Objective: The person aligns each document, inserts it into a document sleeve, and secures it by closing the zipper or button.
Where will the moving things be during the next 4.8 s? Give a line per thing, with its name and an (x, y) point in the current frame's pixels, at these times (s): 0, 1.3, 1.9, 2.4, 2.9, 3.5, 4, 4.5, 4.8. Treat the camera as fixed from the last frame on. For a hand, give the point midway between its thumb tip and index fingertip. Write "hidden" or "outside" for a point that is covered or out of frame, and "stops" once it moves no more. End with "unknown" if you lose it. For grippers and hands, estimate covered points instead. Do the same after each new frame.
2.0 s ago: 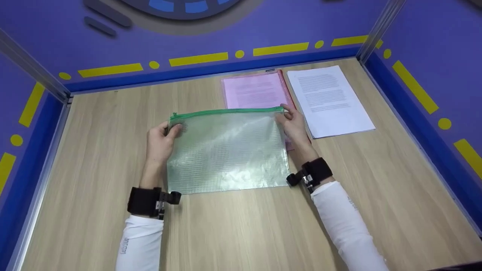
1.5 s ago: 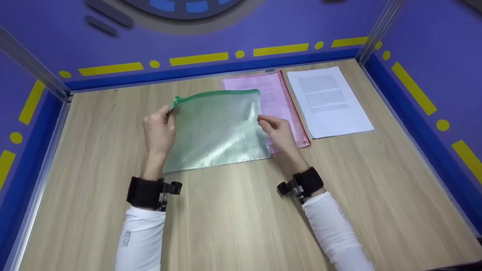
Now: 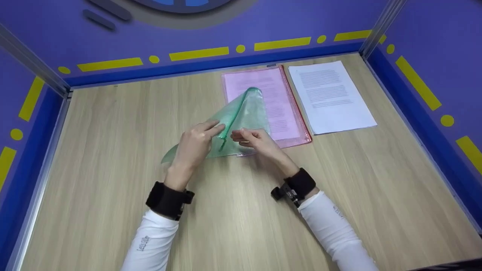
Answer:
green mesh zipper pouch: (232, 126) (229, 126) (228, 126) (227, 125) (231, 128) (234, 133) (237, 143) (234, 146) (233, 146)
left hand: (222, 131) (223, 141) (223, 145) unknown
right hand: (239, 135) (232, 150) (239, 144) (247, 136) (252, 132) (258, 129) (270, 124) (280, 121) (285, 120)

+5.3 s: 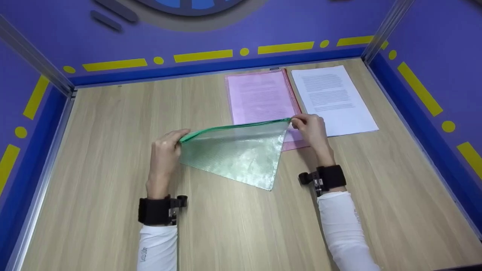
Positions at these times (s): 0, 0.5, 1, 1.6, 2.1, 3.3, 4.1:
green mesh zipper pouch: (233, 150) (229, 152) (230, 152) (230, 156) (227, 161) (224, 116) (208, 131)
left hand: (187, 137) (182, 137) (184, 138) (186, 137) (181, 131) (204, 139) (181, 149)
right hand: (294, 122) (299, 123) (291, 122) (262, 132) (261, 140) (263, 131) (240, 148)

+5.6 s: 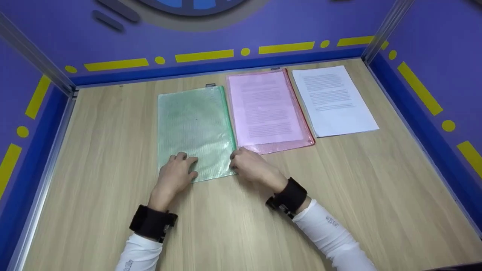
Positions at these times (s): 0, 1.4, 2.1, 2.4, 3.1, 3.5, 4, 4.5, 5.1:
green mesh zipper pouch: (195, 133) (184, 124) stops
left hand: (201, 167) (196, 163) (195, 160) (195, 160) (195, 160) (195, 160) (194, 159) (196, 145) (200, 140)
right hand: (235, 174) (218, 166) (220, 164) (231, 152) (287, 123) (314, 121) (318, 127) stops

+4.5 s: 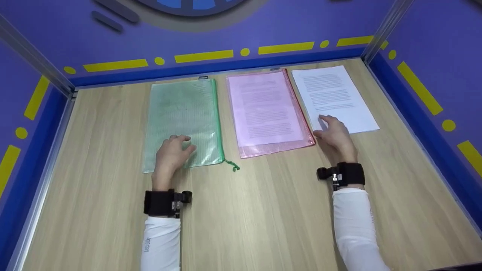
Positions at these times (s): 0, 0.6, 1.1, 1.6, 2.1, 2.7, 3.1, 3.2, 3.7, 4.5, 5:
stack of white printed pages: (334, 100) (334, 100) (333, 100) (334, 99) (334, 99) (336, 98) (333, 100) (329, 101) (308, 105) (262, 118) (242, 122)
left hand: (196, 145) (200, 140) (200, 141) (200, 142) (201, 142) (204, 142) (210, 141) (211, 141) (217, 140) (234, 139) (225, 138)
right hand: (319, 127) (318, 125) (317, 122) (318, 120) (318, 119) (329, 114) (328, 112) (327, 111) (309, 114) (260, 133) (241, 147)

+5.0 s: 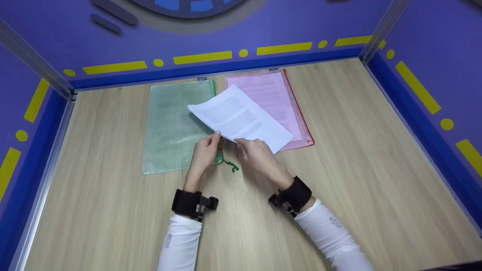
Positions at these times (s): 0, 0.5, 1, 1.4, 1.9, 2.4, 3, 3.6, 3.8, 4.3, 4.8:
stack of white printed pages: (240, 123) (231, 126) (223, 120) (227, 115) (243, 122) (248, 117) (254, 113) (237, 109) (239, 111) (247, 108) (260, 105)
left hand: (224, 139) (218, 140) (207, 133) (207, 130) (216, 131) (222, 133) (227, 137) (212, 131) (213, 132) (217, 139) (214, 140)
right hand: (239, 148) (228, 159) (242, 143) (270, 116) (269, 119) (269, 118) (277, 111) (261, 123) (262, 126) (272, 124) (282, 118)

